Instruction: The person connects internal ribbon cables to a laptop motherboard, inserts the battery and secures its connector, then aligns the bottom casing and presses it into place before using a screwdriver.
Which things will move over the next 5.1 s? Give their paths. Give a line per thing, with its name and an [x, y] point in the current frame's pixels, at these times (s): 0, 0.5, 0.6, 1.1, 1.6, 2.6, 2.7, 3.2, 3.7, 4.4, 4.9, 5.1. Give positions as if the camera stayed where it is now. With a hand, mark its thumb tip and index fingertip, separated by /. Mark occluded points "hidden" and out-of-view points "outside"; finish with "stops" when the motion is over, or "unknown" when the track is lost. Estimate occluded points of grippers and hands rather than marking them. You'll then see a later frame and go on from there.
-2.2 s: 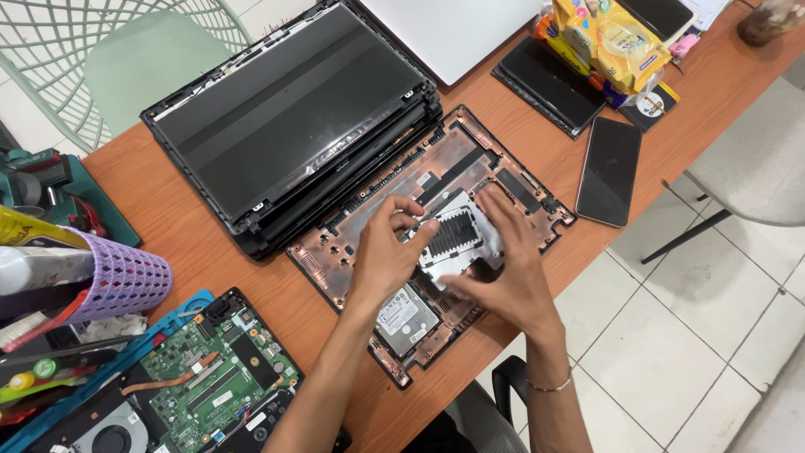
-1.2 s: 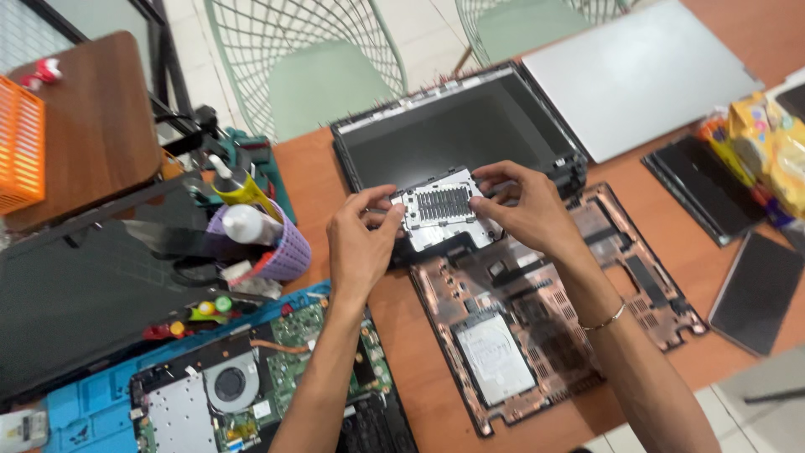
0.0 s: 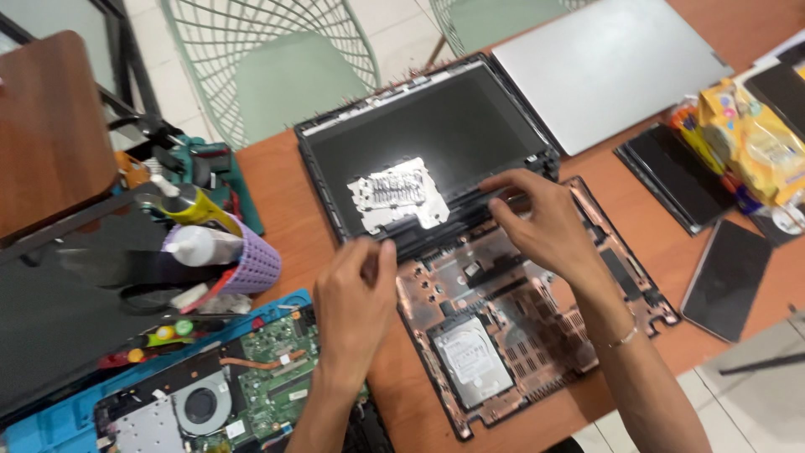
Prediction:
black laptop bottom casing: [528, 308] [516, 297] [515, 298] [515, 309] [463, 385] outside outside outside outside outside outside outside
left hand: [386, 247]/[380, 258] [417, 318]/[404, 305] [414, 320]/[401, 305] [399, 339]/[374, 306] [310, 378]/[298, 352] outside outside outside outside outside outside outside
right hand: [495, 203]/[487, 186] [610, 235]/[621, 218] [611, 234]/[615, 221] [635, 252]/[631, 232] [612, 313]/[600, 276] [439, 346]/[421, 333] [432, 351]/[412, 338] [425, 366]/[400, 343] [434, 429]/[401, 422] [369, 430]/[364, 325] [360, 392]/[350, 327] [361, 384]/[352, 324]

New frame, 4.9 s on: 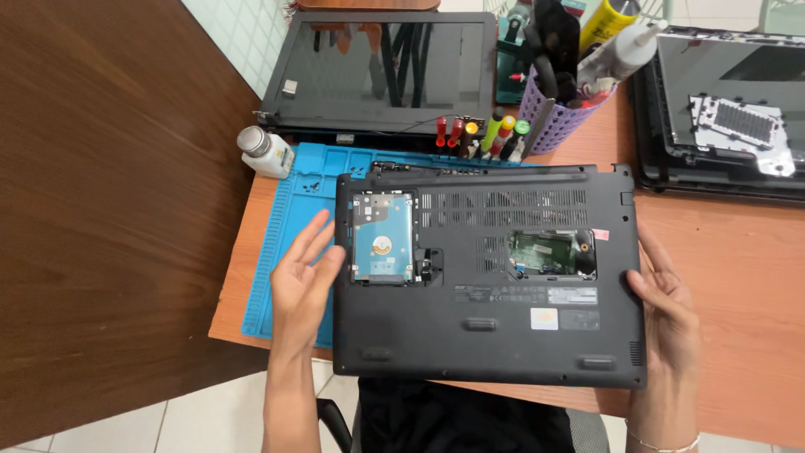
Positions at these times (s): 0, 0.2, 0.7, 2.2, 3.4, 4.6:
black laptop bottom casing: [488, 274] [484, 270] [488, 262] [486, 258] [489, 249] [484, 238]
left hand: [335, 246]/[325, 211] [355, 244]/[327, 203] [359, 238]/[344, 209] [382, 206]/[366, 179] [397, 209]/[372, 178] [382, 179]/[373, 159]
right hand: [629, 277]/[631, 221] [627, 273]/[628, 221] [632, 266]/[630, 218] [600, 251]/[621, 221] [591, 250]/[618, 222] [596, 210]/[614, 219]

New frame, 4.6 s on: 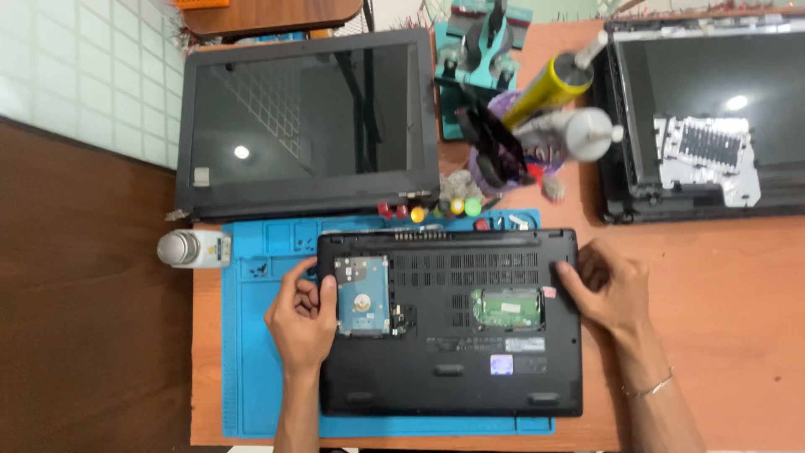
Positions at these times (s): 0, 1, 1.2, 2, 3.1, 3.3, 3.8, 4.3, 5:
black laptop bottom casing: [450, 322] [445, 314] [445, 334] [456, 346] [462, 341] [459, 338] [459, 340] [471, 350] [476, 376]
laptop base with motherboard: [450, 322] [450, 322] [450, 322] [450, 322] [459, 331] [457, 329] [455, 332] [472, 340] [484, 362]
left hand: [331, 278]/[316, 258] [329, 276]/[314, 257] [322, 289]/[311, 272] [340, 316]/[325, 298] [347, 315]/[333, 297] [348, 315]/[334, 297] [348, 311]/[335, 297] [326, 294]/[340, 292] [312, 326]/[325, 326]
right hand: [561, 263]/[581, 268] [555, 269]/[570, 267] [553, 280]/[571, 280] [569, 322]/[577, 307] [576, 320]/[587, 299] [575, 321]/[586, 299] [574, 320]/[583, 308] [606, 271]/[593, 271] [654, 306]/[631, 306]

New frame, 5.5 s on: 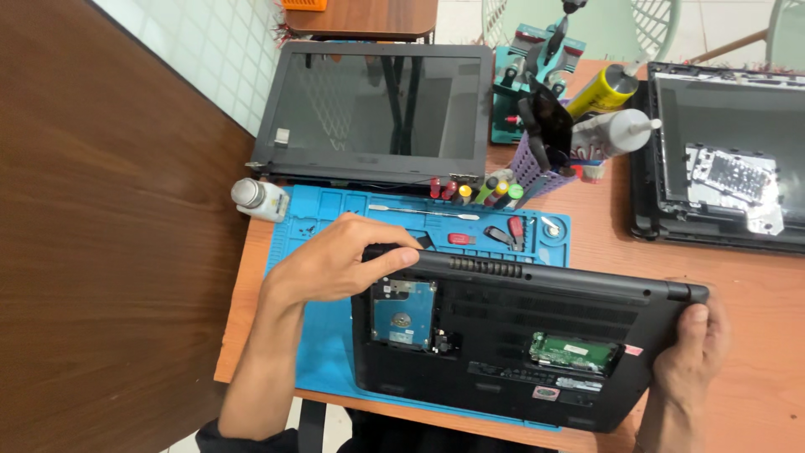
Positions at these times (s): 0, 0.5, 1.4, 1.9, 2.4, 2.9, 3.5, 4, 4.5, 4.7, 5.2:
black laptop bottom casing: [509, 337] [512, 339] [515, 337] [516, 340] [513, 340] [513, 335] [511, 330] [508, 327] [508, 323] [511, 318] [504, 313]
laptop base with motherboard: [509, 337] [509, 339] [507, 337] [504, 338] [499, 336] [498, 331] [496, 326] [493, 322] [494, 318] [496, 313] [491, 308]
left hand: [414, 259]/[415, 250] [440, 267]/[440, 259] [501, 259]/[489, 256] [555, 272]/[525, 269] [617, 282]/[571, 279] [660, 283]/[603, 279] [696, 288]/[660, 277] [697, 291]/[662, 276] [680, 275]/[655, 262] [672, 270]/[648, 259] [653, 258]/[627, 250]
right hand: [699, 305]/[667, 298] [700, 312]/[667, 298] [692, 302]/[664, 291] [686, 300]/[655, 296] [683, 300]/[654, 300] [672, 292]/[646, 291] [654, 311]/[625, 283] [644, 330]/[614, 305] [624, 353]/[606, 325] [627, 350]/[603, 326] [604, 386]/[593, 354]

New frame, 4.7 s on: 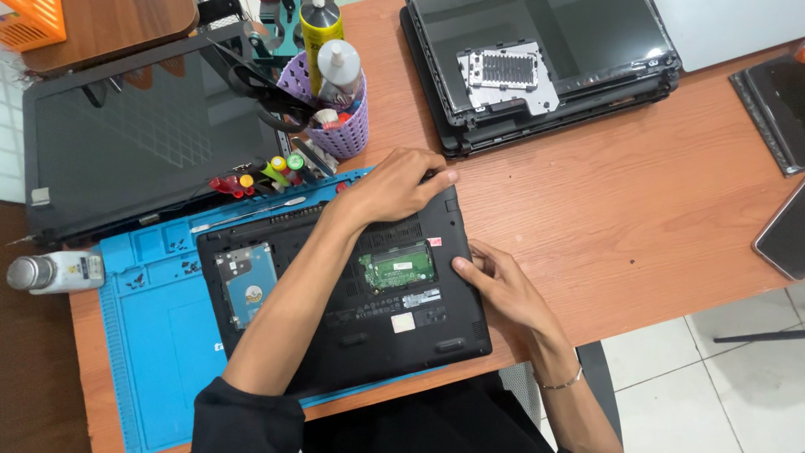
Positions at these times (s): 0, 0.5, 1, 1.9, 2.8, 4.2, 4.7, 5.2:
black laptop bottom casing: [348, 286] [348, 283] [349, 289] [354, 303] [349, 303] [352, 304] stops
laptop base with motherboard: [348, 286] [348, 283] [349, 289] [354, 303] [349, 303] [352, 304] stops
left hand: [453, 177]/[444, 176] [445, 173]/[433, 175] [432, 218]/[429, 188] [408, 378]/[425, 358] [434, 377]/[441, 357] [310, 405]/[315, 394] [271, 416]/[270, 404] [204, 427]/[214, 403]
right hand: [457, 264]/[443, 251] [456, 304]/[449, 279] [462, 306]/[453, 283] [465, 312]/[459, 282] [465, 334]/[461, 277] [483, 311]/[477, 278] [491, 305]/[483, 273] [499, 293]/[489, 272]

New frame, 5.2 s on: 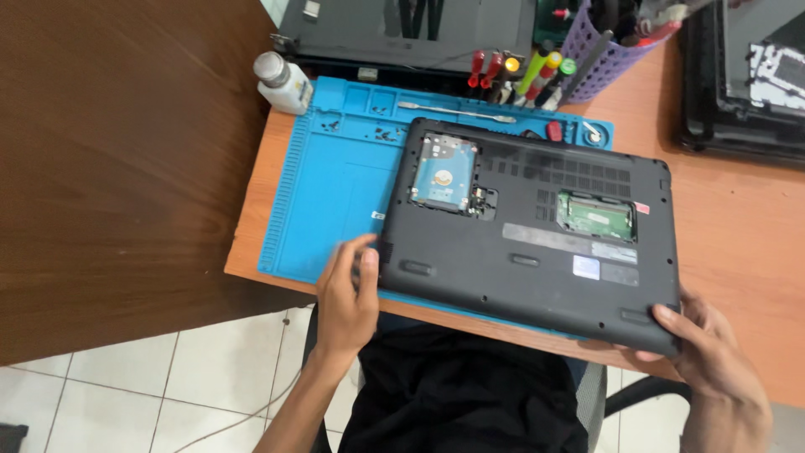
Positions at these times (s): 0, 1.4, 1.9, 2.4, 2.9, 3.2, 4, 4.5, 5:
black laptop bottom casing: [533, 234] [534, 233] [545, 249] [538, 259] [529, 244] [523, 240] [526, 227] [532, 222] [532, 222]
laptop base with motherboard: [533, 234] [534, 233] [545, 249] [538, 259] [529, 244] [523, 240] [526, 227] [532, 222] [532, 222]
left hand: [371, 253]/[374, 242] [381, 205]/[381, 194] [395, 186]/[407, 196] [397, 119]/[401, 152] [428, 120]/[416, 150] [436, 116]/[437, 138] [445, 107]/[427, 114] [454, 108]/[427, 103] [458, 109]/[428, 93]
right hand: [662, 309]/[644, 287] [640, 323]/[642, 285] [692, 275]/[668, 265] [678, 278]/[660, 261] [690, 229]/[658, 221] [674, 218]/[642, 212] [674, 193]/[662, 201] [675, 180]/[671, 189] [668, 188]/[678, 192]

